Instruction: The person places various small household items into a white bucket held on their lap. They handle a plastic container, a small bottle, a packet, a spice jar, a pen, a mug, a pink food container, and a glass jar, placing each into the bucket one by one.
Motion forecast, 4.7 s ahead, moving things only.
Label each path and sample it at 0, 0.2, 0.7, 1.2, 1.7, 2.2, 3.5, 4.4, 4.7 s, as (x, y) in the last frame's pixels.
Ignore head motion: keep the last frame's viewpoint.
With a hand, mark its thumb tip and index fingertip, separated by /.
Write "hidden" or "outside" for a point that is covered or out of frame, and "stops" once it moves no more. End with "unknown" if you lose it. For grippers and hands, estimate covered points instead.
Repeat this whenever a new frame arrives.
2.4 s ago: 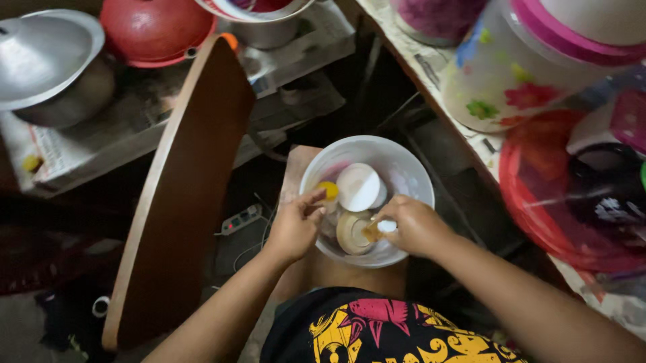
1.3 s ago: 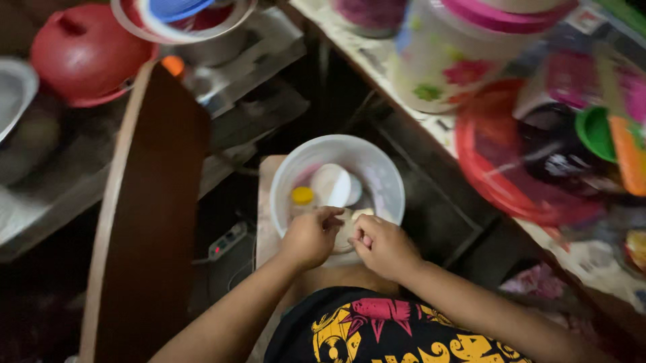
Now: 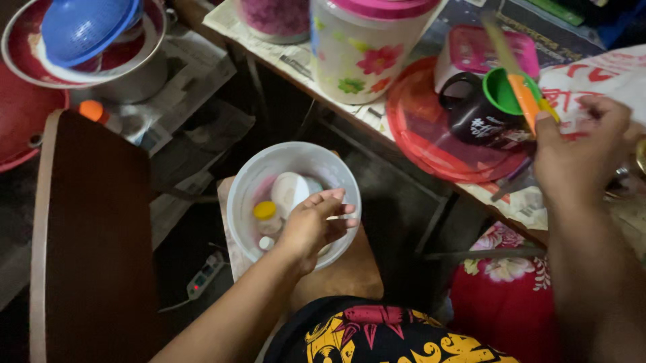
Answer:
knife with orange handle: (515, 76) (513, 80) (480, 100) (338, 189) (300, 214) (313, 225) hidden hidden hidden
small dark printed packet: hidden hidden (584, 190) hidden hidden hidden hidden (494, 153) (416, 199)
left hand: (339, 196)/(344, 195) (356, 196)/(361, 194) (359, 202)/(361, 194) (358, 230)/(362, 227) (309, 237)/(309, 246) (320, 243)/(322, 246) (369, 219)/(368, 204) (425, 178)/(432, 195) (427, 189)/(429, 194)
right hand: (549, 118)/(591, 104) (542, 127)/(552, 126) (505, 167)/(503, 153) (373, 244)/(370, 229) (338, 238)/(334, 233) (331, 239)/(328, 231) (517, 159)/(544, 128) (524, 171)/(532, 165) (454, 216)/(458, 212)

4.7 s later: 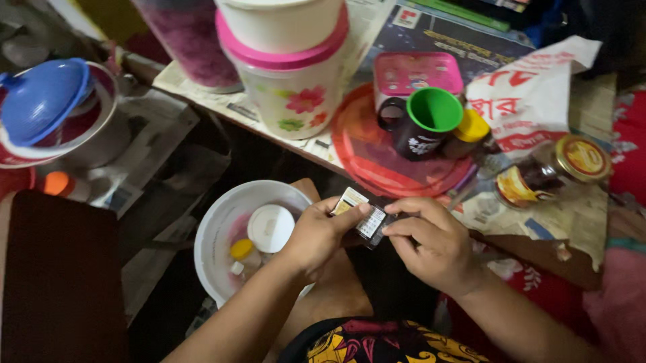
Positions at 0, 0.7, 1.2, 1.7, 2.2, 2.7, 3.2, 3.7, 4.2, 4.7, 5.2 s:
small dark printed packet: (361, 216) (317, 230) (291, 246) (294, 246) (291, 247) (292, 246) (284, 255) (284, 252) (268, 229) stops
left hand: (366, 206)/(372, 210) (276, 226)/(290, 222) (266, 251)/(269, 243) (265, 253)/(268, 246) (256, 253)/(264, 247) (259, 262)/(265, 256) (254, 265)/(258, 262) (226, 264)/(239, 280) (167, 272)/(243, 237) (269, 273)/(255, 242) (244, 239)/(267, 231)
right hand: (392, 229)/(390, 227) (333, 247)/(322, 246) (310, 255)/(302, 217) (305, 242)/(302, 238) (301, 241)/(298, 240) (301, 250)/(299, 248) (305, 238)/(305, 236) (291, 251)/(288, 240) (245, 325)/(218, 287) (249, 235)/(250, 218) (312, 262)/(310, 244)

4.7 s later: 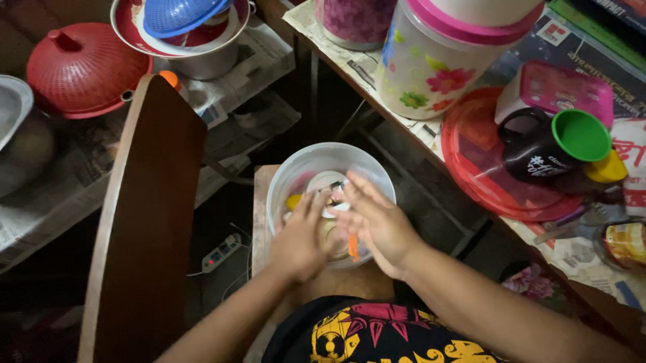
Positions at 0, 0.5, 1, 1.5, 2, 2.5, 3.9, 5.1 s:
glass jar of dark spice: (587, 176) (587, 176) (587, 176) (587, 176) (572, 172) (585, 184) (315, 228) (314, 229)
yellow spice jar lid: (607, 167) (607, 167) (607, 167) (607, 167) (589, 163) (603, 176) (362, 211) (344, 222)
left hand: (345, 229)/(330, 198) (335, 189)/(349, 191) (420, 211)/(421, 207) (449, 211)/(451, 210) (444, 200)/(446, 200) (439, 197)/(440, 197) (291, 194)/(336, 209) (283, 194)/(331, 200)
right hand: (357, 186)/(346, 172) (391, 235)/(391, 218) (534, 220)/(538, 204) outside (558, 185)/(592, 148) (574, 198)/(604, 160) (376, 244)/(355, 183) (346, 253)/(338, 196)

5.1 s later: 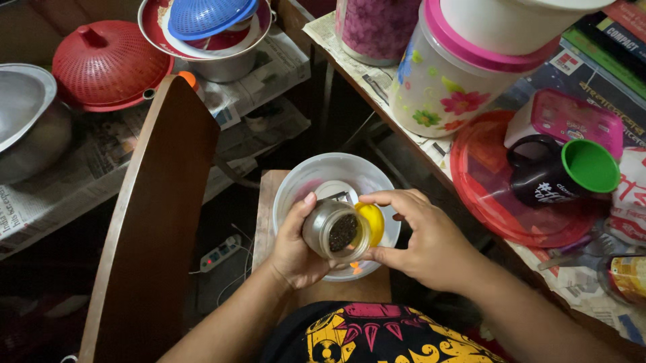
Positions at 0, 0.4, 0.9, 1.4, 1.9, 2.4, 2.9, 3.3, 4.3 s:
glass jar of dark spice: (334, 230) (333, 221) (335, 224) (330, 225) (331, 228) (327, 229) (323, 235) (329, 240) (345, 213)
yellow spice jar lid: (370, 224) (358, 206) (360, 209) (353, 212) (355, 213) (355, 213) (356, 218) (364, 224) (384, 197)
left hand: (307, 193)/(352, 202) (306, 190)/(344, 194) (312, 196)/(345, 200) (302, 197)/(338, 202) (303, 198)/(342, 203) (299, 198)/(342, 202) (295, 198)/(341, 211) (303, 201)/(349, 217) (308, 178)/(370, 188)
right hand: (368, 256)/(363, 199) (372, 267)/(353, 214) (358, 255)/(337, 249) (371, 233)/(344, 235) (368, 230)/(347, 235) (353, 252)/(340, 226) (358, 246)/(347, 238) (357, 257)/(355, 252) (385, 246)/(388, 225)

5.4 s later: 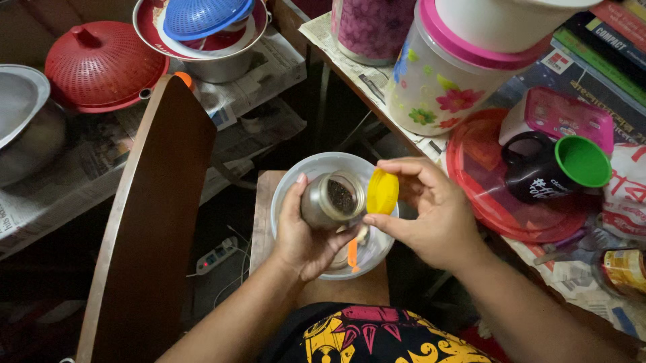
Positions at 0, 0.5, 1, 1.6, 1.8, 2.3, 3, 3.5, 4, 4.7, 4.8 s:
glass jar of dark spice: (332, 201) (336, 212) (338, 206) (334, 213) (336, 214) (325, 210) (324, 208) (324, 206) (317, 199) (368, 200) (371, 196)
yellow spice jar lid: (382, 194) (356, 208) (358, 200) (355, 208) (355, 209) (341, 206) (344, 200) (342, 199) (335, 191) hidden hidden
left hand: (298, 178)/(345, 182) (318, 181)/(347, 198) (315, 179)/(347, 194) (313, 182)/(343, 196) (318, 185)/(345, 203) (300, 185)/(331, 194) (301, 180)/(336, 194) (301, 180)/(333, 193) (293, 173)/(325, 182) (345, 217)/(338, 216) (350, 217)/(342, 215)
right hand: (365, 223)/(375, 168) (361, 240)/(336, 198) (344, 226)/(348, 161) (340, 232)/(342, 183) (344, 218)/(349, 185) (342, 235)/(328, 173) (344, 217)/(346, 176) (341, 218)/(335, 173) (338, 214)/(322, 171) (374, 214)/(370, 205) (376, 210)/(375, 203)

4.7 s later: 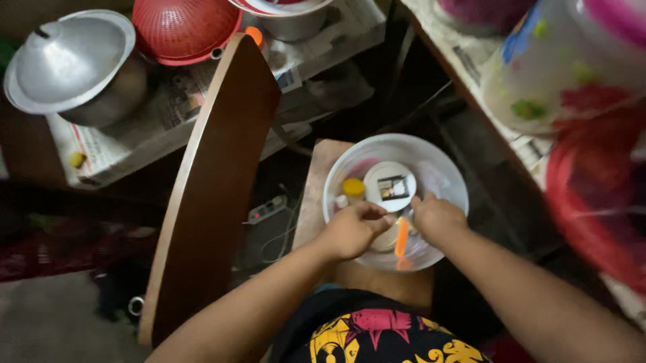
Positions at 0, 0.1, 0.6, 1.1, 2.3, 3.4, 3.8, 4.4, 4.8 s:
glass jar of dark spice: (419, 205) (421, 200) (430, 197) hidden hidden (431, 228) stops
spoon with purple handle: hidden hidden hidden hidden hidden outside outside outside (576, 272)
left hand: (389, 222)/(381, 217) (394, 223)/(385, 216) (399, 219)/(388, 209) (392, 220)/(386, 210) (441, 236)/(444, 183) (558, 297)/(578, 265) (550, 292)/(567, 262) (579, 298)/(581, 276) (579, 283)/(573, 283)
right hand: (421, 219)/(418, 207) (424, 213)/(423, 205) (427, 212)/(425, 206) (428, 203)/(432, 197) (459, 178)/(396, 180) (606, 283)/(645, 279) (615, 284)/outside (638, 328)/(643, 323) (538, 331)/(553, 307)

